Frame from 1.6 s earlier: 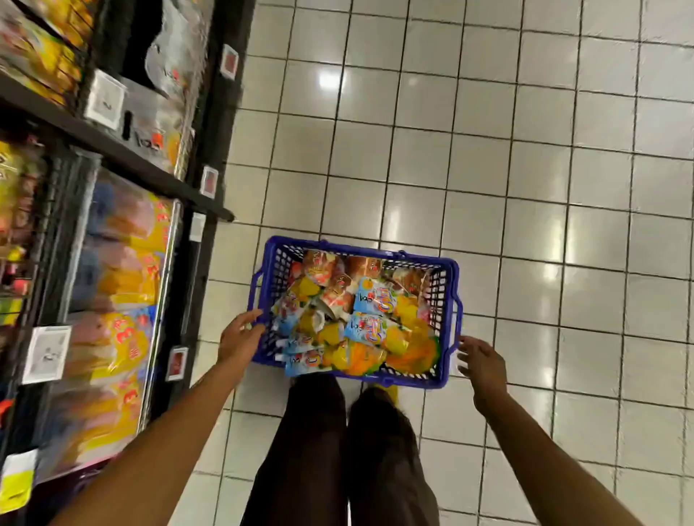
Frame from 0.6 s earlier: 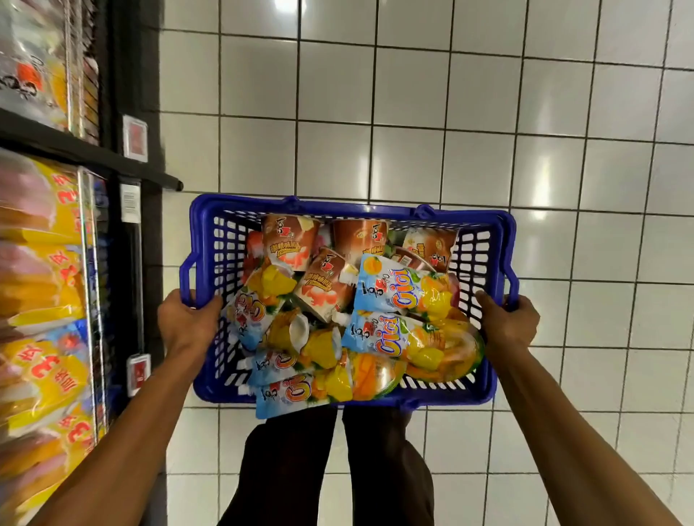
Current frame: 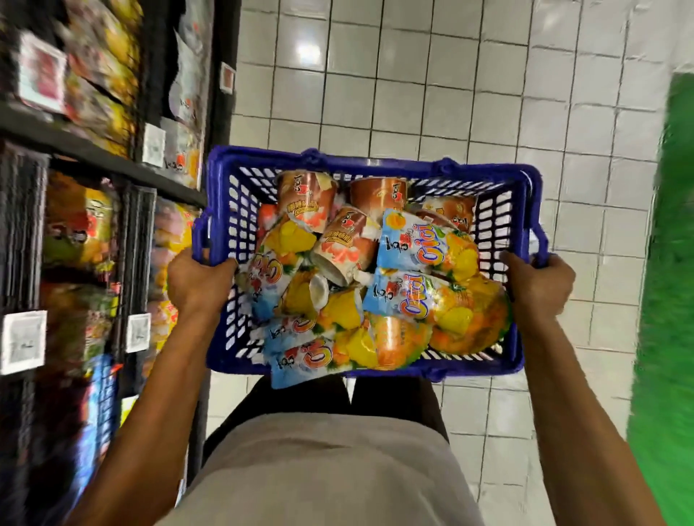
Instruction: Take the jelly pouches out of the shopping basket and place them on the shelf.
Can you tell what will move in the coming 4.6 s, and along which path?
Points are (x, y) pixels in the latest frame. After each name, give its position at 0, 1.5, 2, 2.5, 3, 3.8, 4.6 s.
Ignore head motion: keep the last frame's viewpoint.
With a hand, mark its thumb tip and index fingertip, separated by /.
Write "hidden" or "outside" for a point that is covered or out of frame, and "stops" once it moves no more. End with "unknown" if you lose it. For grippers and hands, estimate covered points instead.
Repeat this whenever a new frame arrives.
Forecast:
blue plastic shopping basket: (369, 264) outside (275, 39) (276, 91) (255, 56) stops
blue and yellow jelly pouch: (425, 246) (425, 246) (425, 246) (425, 246) (425, 246) (265, 61) outside
blue and yellow jelly pouch: (415, 299) (415, 299) (415, 299) (415, 299) (415, 299) (287, 103) outside
left hand: (236, 258)/(220, 254) (258, 95)/(261, 112) (276, 164)/(281, 171) (282, 184)/(285, 191) (277, 137)/(265, 166) (285, 77)/(283, 87) outside
right hand: (503, 251)/(518, 261) outside outside (292, 50)/(293, 38) (278, 54)/(265, 43) (275, 59)/(271, 58) outside

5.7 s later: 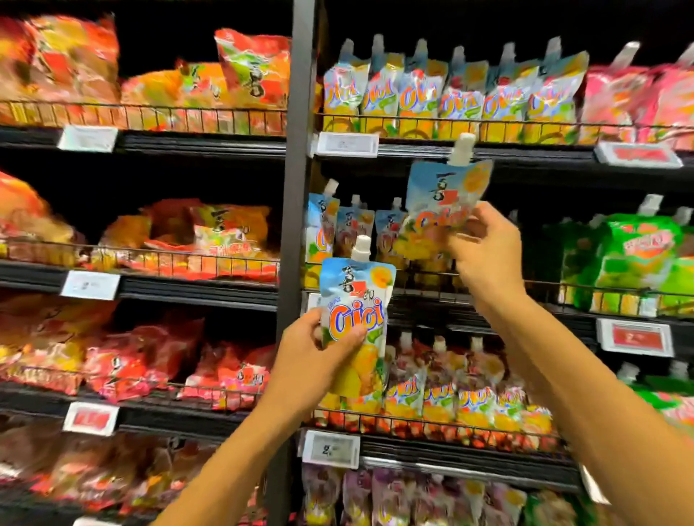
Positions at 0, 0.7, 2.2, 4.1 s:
blue and yellow jelly pouch: (439, 212) (352, 228) (385, 232) (385, 232)
blue and yellow jelly pouch: (354, 331) (336, 329) (399, 244) hidden
left hand: (362, 330)/(359, 318) (345, 333)/(336, 319) (397, 249)/(368, 236) outside
right hand: (434, 235)/(439, 213) (362, 246)/(373, 259) (408, 238)/(410, 251) outside

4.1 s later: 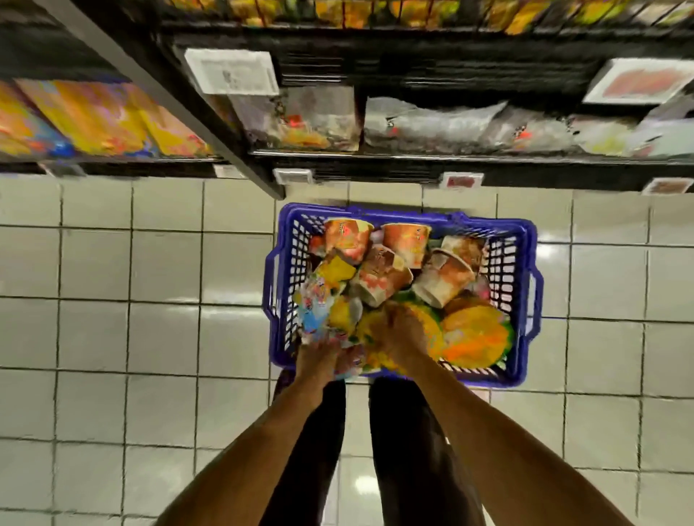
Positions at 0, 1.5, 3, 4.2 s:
blue and yellow jelly pouch: (356, 359) (394, 323) hidden hidden
blue and yellow jelly pouch: (321, 343) (305, 307) hidden hidden
left hand: (338, 342)/(344, 345) (317, 308)/(307, 298) unknown
right hand: (374, 328)/(381, 325) (401, 368)/(397, 324) unknown

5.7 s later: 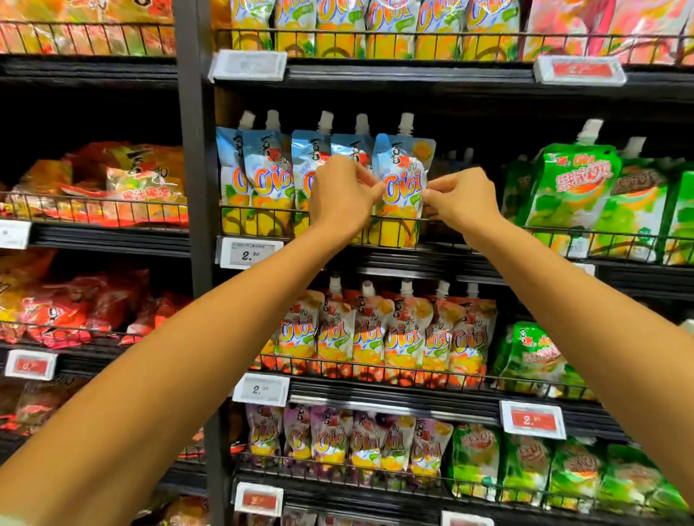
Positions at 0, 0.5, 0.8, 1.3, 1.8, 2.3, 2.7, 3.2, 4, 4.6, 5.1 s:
blue and yellow jelly pouch: hidden outside outside outside outside outside outside (340, 340) (355, 237) (413, 197) (513, 154)
blue and yellow jelly pouch: hidden hidden hidden outside outside outside outside (501, 356) (432, 190) stops
left hand: (384, 181)/(380, 189) outside outside outside outside outside outside (335, 360)/(336, 341) (353, 248)/(356, 240) (411, 200)/(412, 204) (381, 243)/(385, 212)
right hand: (423, 188)/(425, 190) outside outside outside outside outside outside (488, 391)/(517, 344) (447, 187)/(449, 181) (436, 191)/(427, 195) (524, 160)/(529, 142)

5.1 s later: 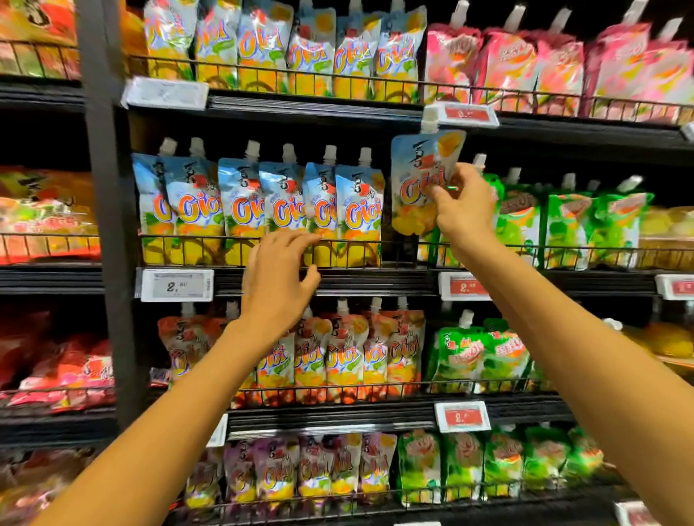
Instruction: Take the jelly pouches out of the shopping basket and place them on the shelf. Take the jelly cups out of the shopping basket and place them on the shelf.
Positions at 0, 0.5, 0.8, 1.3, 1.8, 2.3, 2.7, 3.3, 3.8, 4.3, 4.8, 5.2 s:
blue and yellow jelly pouch: (423, 181) (397, 216) (398, 216) hidden hidden hidden hidden hidden hidden hidden hidden hidden
left hand: (314, 264)/(316, 234) (316, 285)/(312, 234) (315, 285)/(312, 242) (334, 409)/(342, 383) outside outside outside outside outside outside outside outside
right hand: (432, 185)/(435, 171) (418, 224)/(412, 219) (422, 232)/(423, 224) (434, 386)/(424, 368) outside outside outside outside outside unknown

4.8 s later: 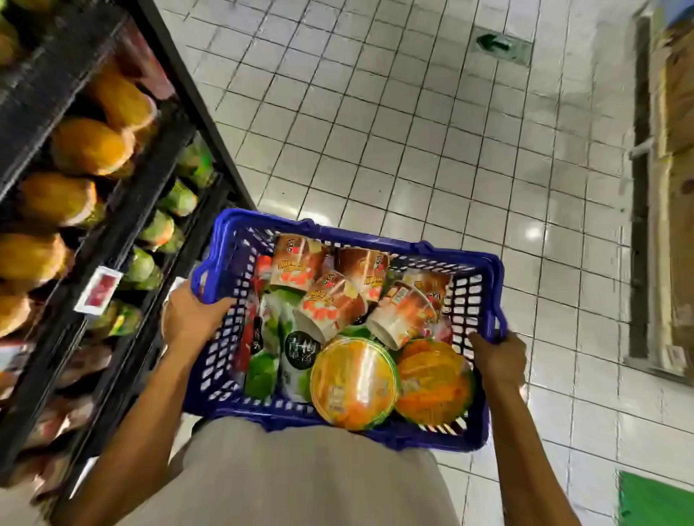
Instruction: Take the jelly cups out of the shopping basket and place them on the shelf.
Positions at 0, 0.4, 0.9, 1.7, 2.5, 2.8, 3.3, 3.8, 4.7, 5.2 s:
blue plastic shopping basket: (349, 330) (457, 59) outside outside (277, 35) (277, 95) (280, 120) stops
orange and white jelly cup: (329, 306) (329, 306) (329, 306) (329, 306) (329, 306) (329, 306) (329, 306) (275, 133) (261, 100) outside
orange and white jelly cup: (400, 314) (400, 314) (400, 314) (400, 314) (400, 314) (400, 314) (400, 314) (267, 115) (246, 73) outside
left hand: (234, 299)/(212, 295) (293, 185)/(273, 186) (303, 100)/(285, 106) (297, 36)/(298, 54) (304, 119)/(307, 129) (301, 158)/(304, 167) (302, 169)/(306, 177) (273, 126)/(271, 147) (256, 86)/(257, 106) outside
right hand: (468, 333)/(482, 334) (496, 207)/(506, 209) (474, 47)/(482, 52) outside (259, 26)/(260, 19) (259, 76)/(259, 72) (260, 96)/(262, 91) (262, 111)/(263, 112) (244, 74)/(244, 84) outside

